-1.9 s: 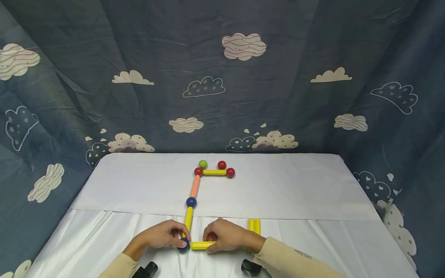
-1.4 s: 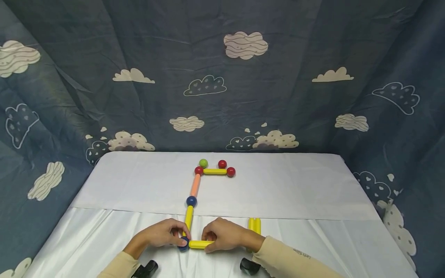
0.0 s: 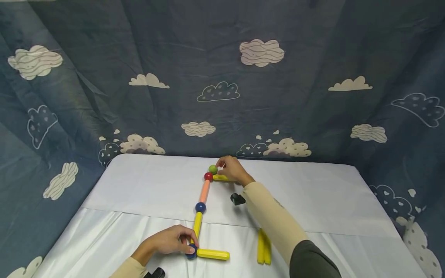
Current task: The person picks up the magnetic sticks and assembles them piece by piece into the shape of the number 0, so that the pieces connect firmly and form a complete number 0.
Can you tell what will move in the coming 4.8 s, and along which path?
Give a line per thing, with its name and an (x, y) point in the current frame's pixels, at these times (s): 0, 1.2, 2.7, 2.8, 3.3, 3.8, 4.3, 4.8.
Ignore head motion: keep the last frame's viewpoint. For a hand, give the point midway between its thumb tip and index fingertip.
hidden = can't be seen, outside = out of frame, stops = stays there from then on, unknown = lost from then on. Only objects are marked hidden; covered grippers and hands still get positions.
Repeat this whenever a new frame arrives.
green magnetic ball: (213, 169) (213, 167) (241, 236) (242, 241) (239, 257) (236, 258) stops
right hand: (223, 171) (217, 167) (244, 237) (246, 243) (243, 257) (240, 260) (241, 255) (256, 237)

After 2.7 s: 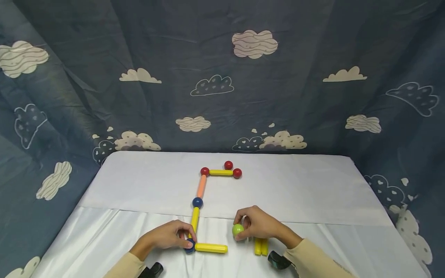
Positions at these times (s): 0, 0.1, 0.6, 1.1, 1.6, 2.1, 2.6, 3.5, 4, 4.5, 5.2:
green magnetic ball: (238, 230) (239, 235) (236, 250) stops
yellow magnetic stick: (258, 243) (258, 243) (258, 243) (258, 243) (258, 243) (258, 243) (258, 243) (259, 230) (257, 206) (252, 210) (242, 218)
right hand: (241, 231) (242, 236) (240, 250) (237, 253) (238, 248) (253, 230) (262, 235) (259, 223) (259, 201) (253, 202) (244, 211)

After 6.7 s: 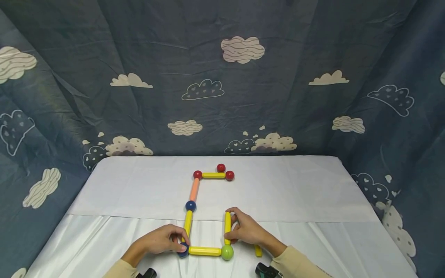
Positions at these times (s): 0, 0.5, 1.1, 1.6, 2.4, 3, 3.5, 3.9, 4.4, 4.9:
red magnetic ball: (220, 168) (220, 168) (220, 168) (220, 168) (220, 167) (220, 167) (220, 167) (221, 167) (222, 163) (233, 171)
left hand: (195, 246) (195, 245) (195, 245) (195, 245) (197, 242) (219, 236) (237, 248) stops
right hand: (230, 223) (233, 216) (236, 172) (227, 164) (226, 165) (226, 165) (226, 165) (226, 166) (228, 162) (237, 168)

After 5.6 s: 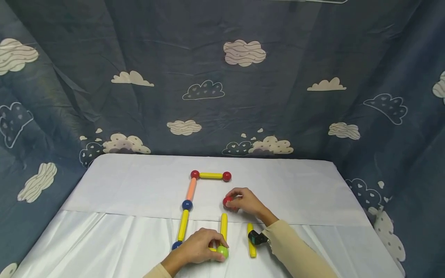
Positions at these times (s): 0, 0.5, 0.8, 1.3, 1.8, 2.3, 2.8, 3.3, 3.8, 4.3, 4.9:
yellow magnetic stick: (251, 240) (251, 240) (251, 240) (251, 240) (252, 240) (252, 237) (248, 216) (235, 195) (228, 189) stops
right hand: (232, 199) (230, 205) (230, 206) (247, 213) (253, 228) (252, 228) (248, 205) (239, 186) (233, 183) stops

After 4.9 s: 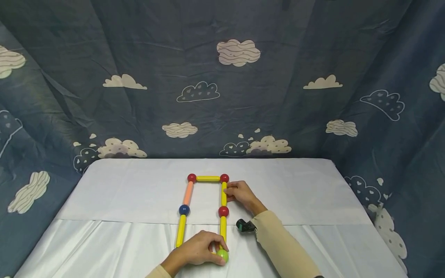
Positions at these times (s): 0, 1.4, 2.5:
left hand: (233, 255) (229, 242) (192, 224)

